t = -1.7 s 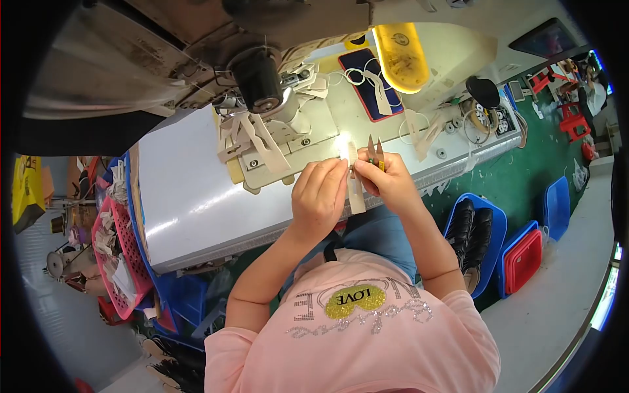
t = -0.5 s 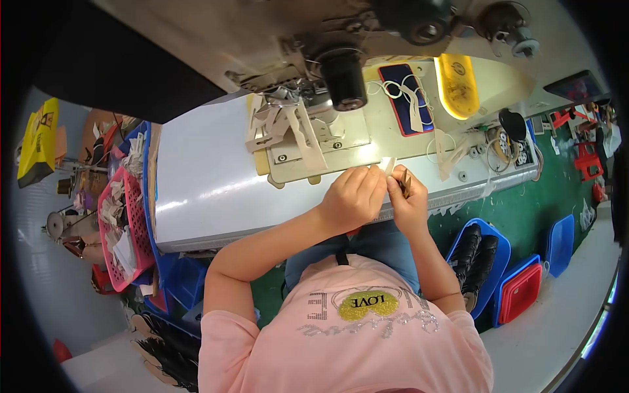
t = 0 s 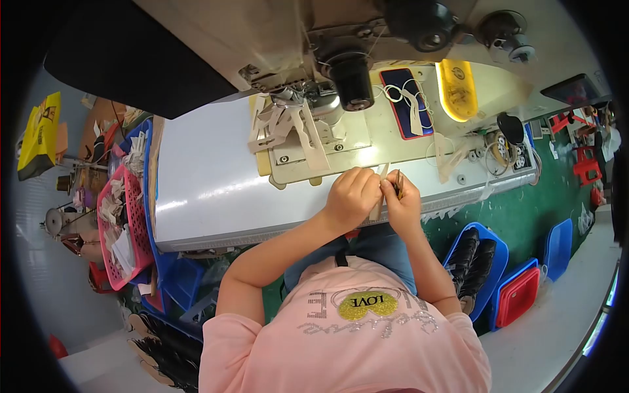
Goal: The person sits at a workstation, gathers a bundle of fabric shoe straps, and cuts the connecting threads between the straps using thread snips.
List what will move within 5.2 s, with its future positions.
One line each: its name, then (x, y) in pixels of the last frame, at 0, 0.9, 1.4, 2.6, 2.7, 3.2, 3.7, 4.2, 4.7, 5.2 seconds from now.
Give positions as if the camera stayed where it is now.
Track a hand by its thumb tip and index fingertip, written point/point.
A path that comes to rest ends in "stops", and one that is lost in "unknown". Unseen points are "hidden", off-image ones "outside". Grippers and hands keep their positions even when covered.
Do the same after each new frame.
thread snips: (399, 185) (391, 187) (396, 188) (406, 206) (411, 209) (409, 209) (380, 145) (338, 130) (342, 127) (346, 127)
beige fabric shoe strap: (378, 192) (375, 192) (377, 196) (383, 218) (383, 220) (378, 220) (367, 158) (365, 179) stops
beige fabric shoe strap: (310, 140) (310, 140) (310, 140) (310, 140) (310, 140) (310, 140) (310, 137) (310, 141) (307, 123) (296, 114)
left hand: (377, 186)/(374, 183) (367, 181)/(368, 176) (370, 184)/(366, 181) (361, 186)/(361, 186) (371, 206)/(371, 204) (371, 224)/(372, 219) (315, 151)/(310, 156) (308, 165)/(306, 167) (303, 132)/(300, 134) (282, 94)/(288, 93)
right hand: (384, 181)/(383, 186) (378, 187)/(378, 188) (381, 188)/(381, 192) (387, 208)/(386, 211) (390, 208)/(389, 213) (384, 209)/(384, 214) (375, 143)/(372, 133) (346, 129)/(315, 109) (345, 127)/(317, 106) (338, 128)/(317, 108)

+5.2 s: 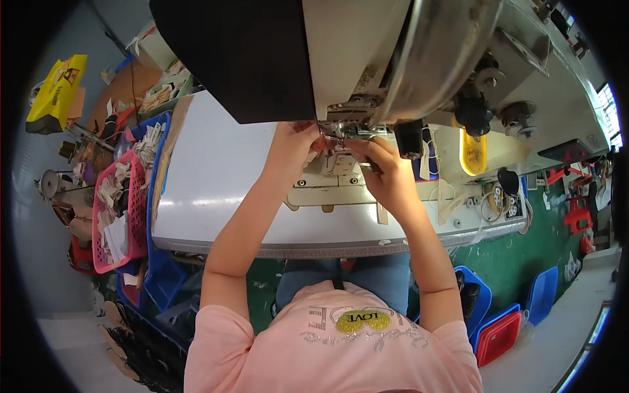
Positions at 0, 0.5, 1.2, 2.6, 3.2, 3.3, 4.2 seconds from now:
thread snips: (374, 165) (388, 188) (408, 261) (428, 278) (435, 261) (426, 234) (347, 191)
beige fabric shoe strap: (382, 212) (376, 193) (348, 225) (320, 213) (335, 190) (336, 184) (326, 180)
left hand: (323, 124)/(327, 125) (361, 203)/(360, 199) (345, 207)/(343, 215) (314, 194)/(311, 196) (328, 157)/(325, 167) (334, 153)/(331, 163) (316, 154)/(309, 164)
right hand: (365, 164)/(353, 144) (375, 195)/(383, 184) (399, 254)/(401, 247) (421, 278)/(428, 280) (424, 248)/(432, 256) (413, 224)/(417, 230) (342, 194)/(346, 188)

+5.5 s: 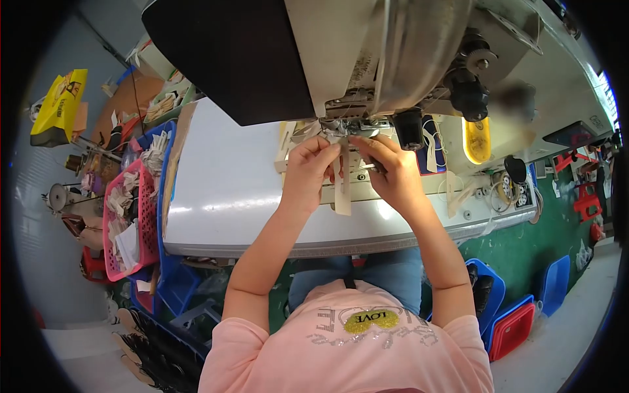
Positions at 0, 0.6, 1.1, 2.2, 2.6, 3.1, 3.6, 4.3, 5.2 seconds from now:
thread snips: (376, 164) (373, 157) (374, 158) (380, 195) (387, 188) (266, 181) (300, 176) (377, 166) (383, 164)
beige fabric shoe strap: (342, 179) (345, 174) (344, 156) hidden hidden hidden hidden hidden hidden
bundle of beige shoe straps: (298, 136) (298, 136) (298, 136) (304, 151) (311, 155) (268, 160) (199, 184) stops
beige fabric shoe strap: hidden hidden hidden hidden hidden hidden hidden (311, 165) (331, 168)
left hand: (337, 146)/(334, 156) (338, 148)/(336, 154) (343, 163)/(338, 165) (277, 76)/(281, 78) (273, 125)/(271, 122) (306, 133)/(309, 122) (246, 138)/(250, 120) (324, 123)/(326, 112) (333, 142)/(327, 149)
right hand: (374, 164)/(354, 140) (376, 158)/(356, 135) (373, 159)/(353, 134) (375, 189)/(376, 182) (380, 183)/(379, 178) (264, 184)/(256, 168) (296, 218)/(288, 213) (370, 164)/(356, 140) (374, 162)/(357, 140)

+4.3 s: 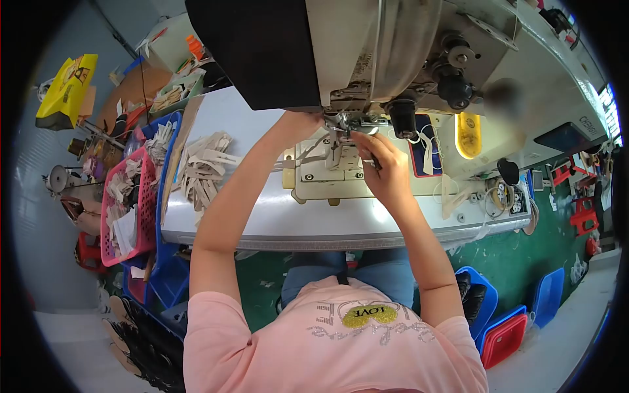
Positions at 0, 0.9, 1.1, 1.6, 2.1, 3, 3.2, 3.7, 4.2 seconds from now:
beige fabric shoe strap: (313, 157) (331, 161) (337, 163) (342, 163) (345, 161) (346, 153) (344, 144) hidden hidden
beige fabric shoe strap: hidden hidden hidden hidden hidden hidden hidden (331, 167) (346, 162)
left hand: (326, 119)/(329, 110) (334, 136)/(328, 142) (335, 132)/(329, 140) (334, 131)/(329, 141) (335, 131)/(333, 140) (345, 161)/(343, 168) (339, 148)/(339, 155) (332, 145)/(329, 154) (336, 138)/(335, 147)
right hand: (368, 159)/(356, 135) (372, 157)/(357, 135) (366, 148)/(357, 133) (365, 147)/(357, 133) (369, 153)/(356, 132) stops

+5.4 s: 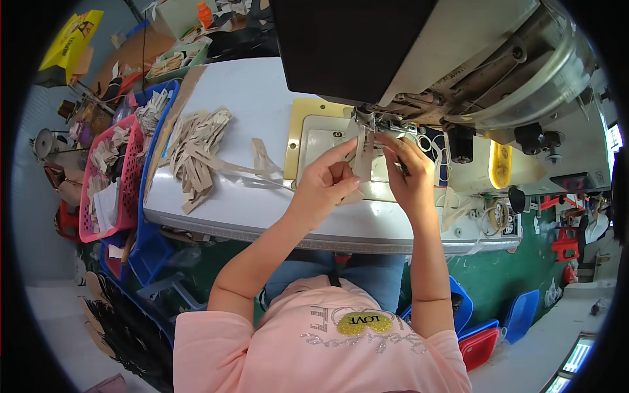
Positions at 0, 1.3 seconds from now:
thread snips: (402, 167) (517, 254)
left hand: (358, 183)/(354, 145) (353, 172)/(351, 158)
right hand: (391, 160)/(381, 135) (491, 231)/(495, 231)

